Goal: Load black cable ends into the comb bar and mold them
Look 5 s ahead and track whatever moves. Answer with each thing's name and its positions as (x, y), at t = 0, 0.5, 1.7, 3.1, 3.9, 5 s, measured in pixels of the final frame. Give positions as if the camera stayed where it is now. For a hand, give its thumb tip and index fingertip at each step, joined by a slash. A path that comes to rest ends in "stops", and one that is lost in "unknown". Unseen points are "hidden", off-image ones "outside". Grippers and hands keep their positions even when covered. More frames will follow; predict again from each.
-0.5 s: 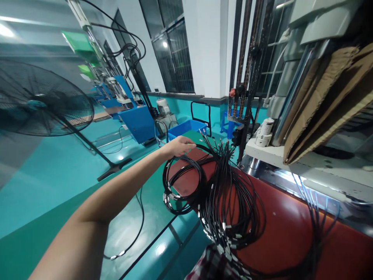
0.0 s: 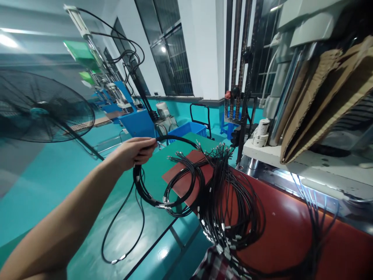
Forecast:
black cable bundle: (139, 175) outside outside outside outside outside
metal comb bar: hidden hidden (299, 200) (295, 219) (301, 220) (298, 217)
left hand: (158, 141)/(152, 149) outside (287, 197)/(284, 193) (302, 212)/(297, 224) (313, 219)/(295, 225) (305, 213)/(294, 226)

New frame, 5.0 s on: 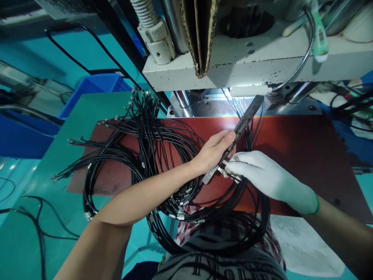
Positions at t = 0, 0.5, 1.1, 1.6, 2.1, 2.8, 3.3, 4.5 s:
metal comb bar: (234, 138) (235, 136) (240, 142) (238, 145) (244, 141) (244, 144) (246, 149) (239, 145)
left hand: (240, 131)/(233, 149) (243, 131)/(232, 145) (247, 138)/(234, 150) (247, 139)/(237, 153) (249, 144)/(234, 153) (249, 142)/(236, 155) (254, 151)/(235, 158) (247, 142)/(236, 154)
right hand: (227, 166)/(230, 178) (267, 141)/(249, 143) (258, 170)/(256, 178) (242, 166)/(251, 178) (236, 163)/(242, 173) (236, 161)/(238, 167) (236, 163)/(244, 170) (265, 149)/(254, 159)

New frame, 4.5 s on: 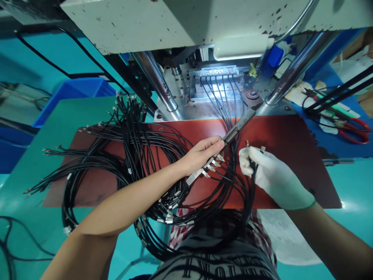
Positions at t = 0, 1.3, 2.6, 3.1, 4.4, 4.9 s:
metal comb bar: (222, 145) (225, 148) (224, 154) stops
left hand: (228, 142)/(221, 154) (229, 146)/(223, 157) (233, 153)/(221, 162) (233, 154)/(223, 163) (233, 154)/(220, 162) (231, 153)/(220, 161)
right hand: (245, 148)/(237, 157) (249, 169)/(253, 169) (254, 168)/(256, 164) (243, 153)/(249, 168) (245, 164)/(246, 159) (242, 161)/(246, 161)

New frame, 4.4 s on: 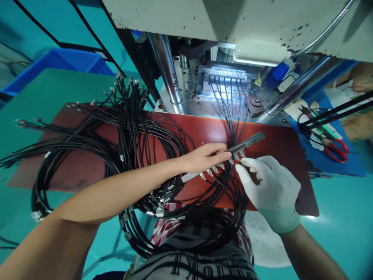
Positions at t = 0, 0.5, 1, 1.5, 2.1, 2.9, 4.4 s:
black cable bundle: (226, 179) (226, 179) (226, 179) (226, 179) (226, 179) (226, 179) (215, 170)
black cable bundle: (240, 212) (233, 210) (224, 209) (216, 212) (209, 216) (200, 227) (362, 253)
metal comb bar: (225, 156) (223, 156) (224, 155) (223, 155) (222, 154) (221, 154) (254, 152)
left hand: (233, 155)/(219, 162) (232, 154)/(219, 161) (232, 153)/(217, 159) (233, 153)/(217, 160) (232, 152)/(217, 159) (232, 151)/(216, 158) (240, 109)/(245, 116)
right hand: (243, 166)/(244, 162) (240, 163)/(244, 163) (234, 163)/(237, 166) (225, 168)/(227, 167) (219, 170)/(223, 175) (207, 179)/(211, 180) (287, 159)/(282, 153)

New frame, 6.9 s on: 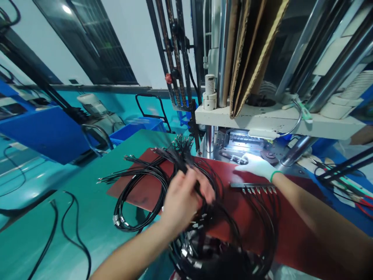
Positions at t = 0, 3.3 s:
left hand: (196, 165)/(198, 176) (226, 164)/(226, 162)
right hand: (237, 165)/(244, 162) (327, 187)/(324, 183)

